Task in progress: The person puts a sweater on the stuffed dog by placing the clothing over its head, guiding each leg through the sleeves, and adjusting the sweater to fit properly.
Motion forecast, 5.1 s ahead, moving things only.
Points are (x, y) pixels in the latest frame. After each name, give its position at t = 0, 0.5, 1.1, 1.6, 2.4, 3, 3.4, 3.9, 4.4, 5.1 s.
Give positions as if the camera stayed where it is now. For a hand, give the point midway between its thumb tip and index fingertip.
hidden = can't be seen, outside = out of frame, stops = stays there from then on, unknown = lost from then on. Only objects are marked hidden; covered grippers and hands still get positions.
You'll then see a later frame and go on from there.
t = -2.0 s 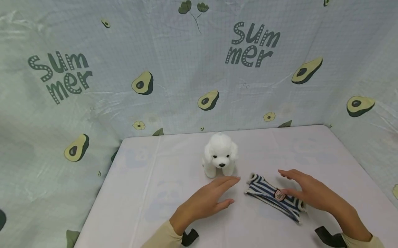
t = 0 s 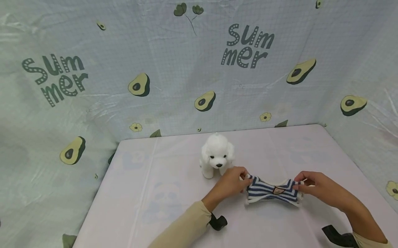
blue and white striped sweater: (273, 191) (272, 173) (245, 149) (226, 138) (216, 137) (218, 137) (216, 139) (216, 138) (219, 142) (218, 152)
left hand: (248, 181) (246, 162) (222, 139) (202, 130) (192, 132) (197, 138) (194, 142) (196, 143) (196, 149) (198, 154)
right hand: (290, 185) (291, 166) (270, 144) (250, 131) (233, 126) (232, 141) (229, 147) (232, 143) (233, 147) (231, 153)

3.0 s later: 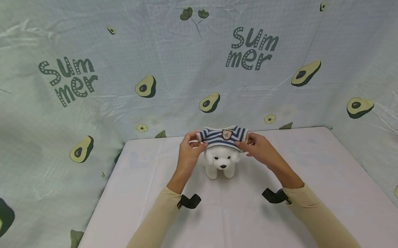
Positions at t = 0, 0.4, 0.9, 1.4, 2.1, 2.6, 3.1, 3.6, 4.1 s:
blue and white striped sweater: (222, 136) (221, 138) (221, 137) (222, 142) (222, 152) (221, 155) (221, 162) stops
white stuffed dog: (222, 159) (222, 159) (222, 159) (222, 159) (222, 159) (222, 159) (222, 159) (222, 149) (224, 149)
left hand: (201, 138) (198, 142) (200, 143) (201, 149) (202, 154) (205, 157) (207, 160) (200, 147) (202, 142)
right hand: (236, 142) (232, 147) (236, 144) (237, 148) (234, 153) (235, 153) (232, 158) (234, 149) (230, 151)

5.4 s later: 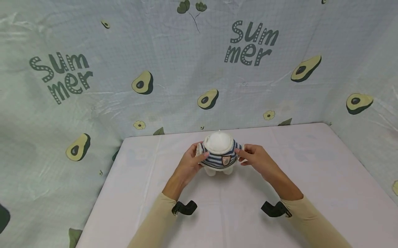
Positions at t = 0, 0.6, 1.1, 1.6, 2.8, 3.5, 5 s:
left hand: (205, 148) (204, 140) (217, 142) (215, 141) (204, 145) (201, 146) (208, 166)
right hand: (233, 153) (236, 151) (234, 152) (233, 156) (227, 144) (218, 141) (228, 166)

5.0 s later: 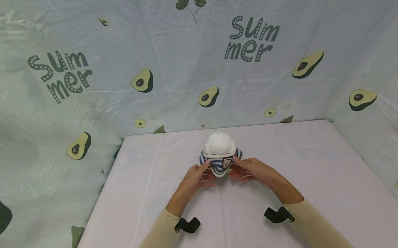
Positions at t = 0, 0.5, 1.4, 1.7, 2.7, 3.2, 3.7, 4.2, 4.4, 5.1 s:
left hand: (209, 164) (212, 159) (210, 162) (210, 163) (201, 149) (200, 148) (203, 147) (201, 146) (203, 146) (200, 155)
right hand: (229, 164) (225, 158) (229, 158) (229, 159) (228, 152) (230, 149) (227, 144) (228, 145) (227, 143) (231, 148)

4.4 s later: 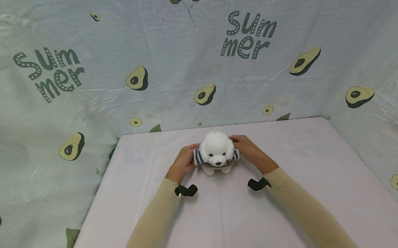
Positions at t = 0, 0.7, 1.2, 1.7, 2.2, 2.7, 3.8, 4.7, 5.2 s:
blue and white striped sweater: (217, 165) (216, 166) (216, 165) (216, 165) (217, 165) (217, 165) (221, 161) (217, 150) (214, 145)
left hand: (200, 145) (197, 154) (194, 156) (192, 153) (203, 151) (206, 153) (210, 156) (203, 151) (198, 150)
right hand: (224, 142) (228, 146) (229, 152) (234, 144) (224, 150) (217, 155) (224, 156) (226, 154) (227, 152)

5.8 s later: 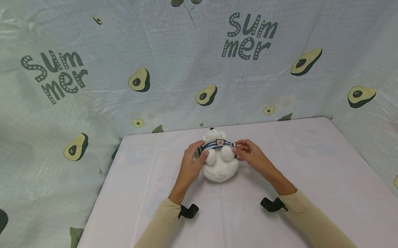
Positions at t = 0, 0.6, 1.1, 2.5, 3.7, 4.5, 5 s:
blue and white striped sweater: (217, 145) (220, 145) (221, 146) (225, 150) (226, 150) (220, 148) (222, 148)
left hand: (204, 146) (217, 149) (222, 149) (222, 151) (223, 154) (230, 157) (221, 159)

